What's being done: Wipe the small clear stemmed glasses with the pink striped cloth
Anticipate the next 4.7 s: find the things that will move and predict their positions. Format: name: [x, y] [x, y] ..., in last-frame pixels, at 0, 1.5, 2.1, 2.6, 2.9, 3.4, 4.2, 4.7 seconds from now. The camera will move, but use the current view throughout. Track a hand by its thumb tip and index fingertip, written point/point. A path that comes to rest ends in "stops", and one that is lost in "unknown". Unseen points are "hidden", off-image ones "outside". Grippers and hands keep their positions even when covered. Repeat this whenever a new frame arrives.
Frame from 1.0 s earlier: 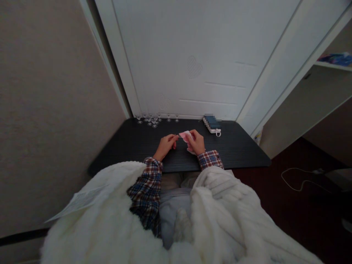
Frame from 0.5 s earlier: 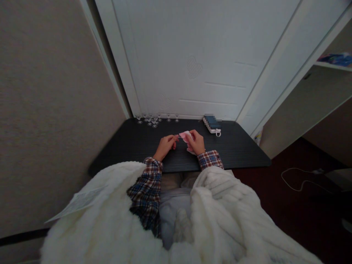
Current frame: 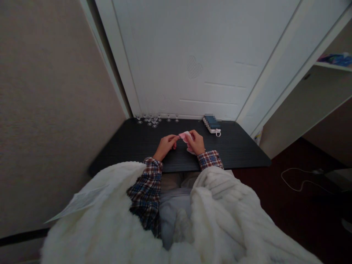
left hand: [179, 137]/[180, 141] [179, 137]/[177, 145] [176, 138]/[176, 145] [176, 138]/[174, 146] [176, 138]/[174, 146] [176, 136]/[174, 145] [176, 136]/[174, 145] [172, 133]/[172, 143]

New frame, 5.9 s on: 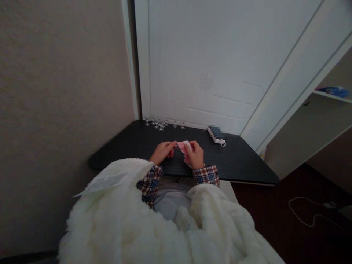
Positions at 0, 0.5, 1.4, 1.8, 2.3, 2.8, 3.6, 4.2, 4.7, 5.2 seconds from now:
left hand: [177, 142]/[177, 149] [176, 141]/[176, 148] [177, 141]/[175, 151] [177, 141]/[175, 151] [177, 141]/[175, 151] [177, 141]/[175, 152] [176, 141]/[174, 150] [178, 141]/[177, 150] [182, 148]/[181, 146] [181, 147]/[181, 146]

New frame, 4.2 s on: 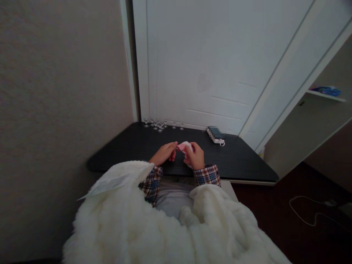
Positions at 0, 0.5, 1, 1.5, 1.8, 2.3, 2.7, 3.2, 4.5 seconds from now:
left hand: [178, 143]/[177, 151] [182, 150]/[181, 148] [181, 148]/[181, 147] stops

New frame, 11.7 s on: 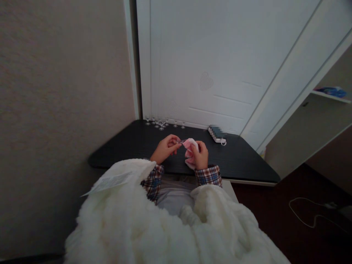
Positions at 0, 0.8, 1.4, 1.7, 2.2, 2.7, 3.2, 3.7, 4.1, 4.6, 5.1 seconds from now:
pink striped cloth: [190, 147] [191, 148] [189, 151] [188, 151] [187, 151] [185, 151] [184, 151] [186, 150] stops
small clear stemmed glass: [182, 142] [175, 147] [181, 145] [183, 148] [181, 149] [180, 148] [180, 147] [179, 146] [177, 145] [176, 137] [181, 142]
left hand: [182, 145]/[180, 142] [179, 142]/[181, 144] [182, 146]/[182, 145] [184, 150]/[185, 150] [182, 150]/[184, 151] [181, 151]/[184, 151] [180, 150]/[183, 150] [180, 148]/[181, 147] [178, 141]/[174, 141] [173, 137]/[169, 138] [178, 141]/[175, 141]
right hand: [193, 145]/[192, 145] [194, 145]/[193, 144] [190, 147]/[189, 145] [189, 147]/[187, 146] stops

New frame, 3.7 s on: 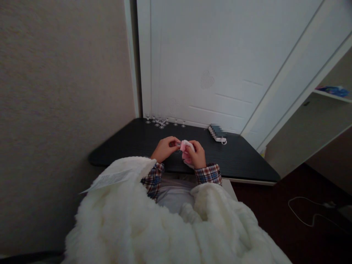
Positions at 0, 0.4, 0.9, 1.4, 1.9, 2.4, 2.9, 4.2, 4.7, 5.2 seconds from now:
small clear stemmed glass: [179, 144] [177, 143] [176, 136] [181, 141] [183, 142] [182, 140] [182, 139] [182, 141] stops
left hand: [181, 147]/[181, 146] [179, 140]/[175, 140] [173, 135]/[169, 136] [178, 139]/[175, 139] [181, 142]/[177, 141] [180, 141]/[176, 141] [180, 141]/[176, 141] [183, 145]/[184, 140] [183, 143]/[182, 147] [185, 148]/[185, 142]
right hand: [187, 147]/[186, 145] [187, 147]/[186, 146] [187, 147]/[186, 146] [187, 145]/[186, 145] [188, 144]/[187, 145] [191, 142]/[188, 145] [193, 142]/[190, 142] [193, 142]/[193, 144] stops

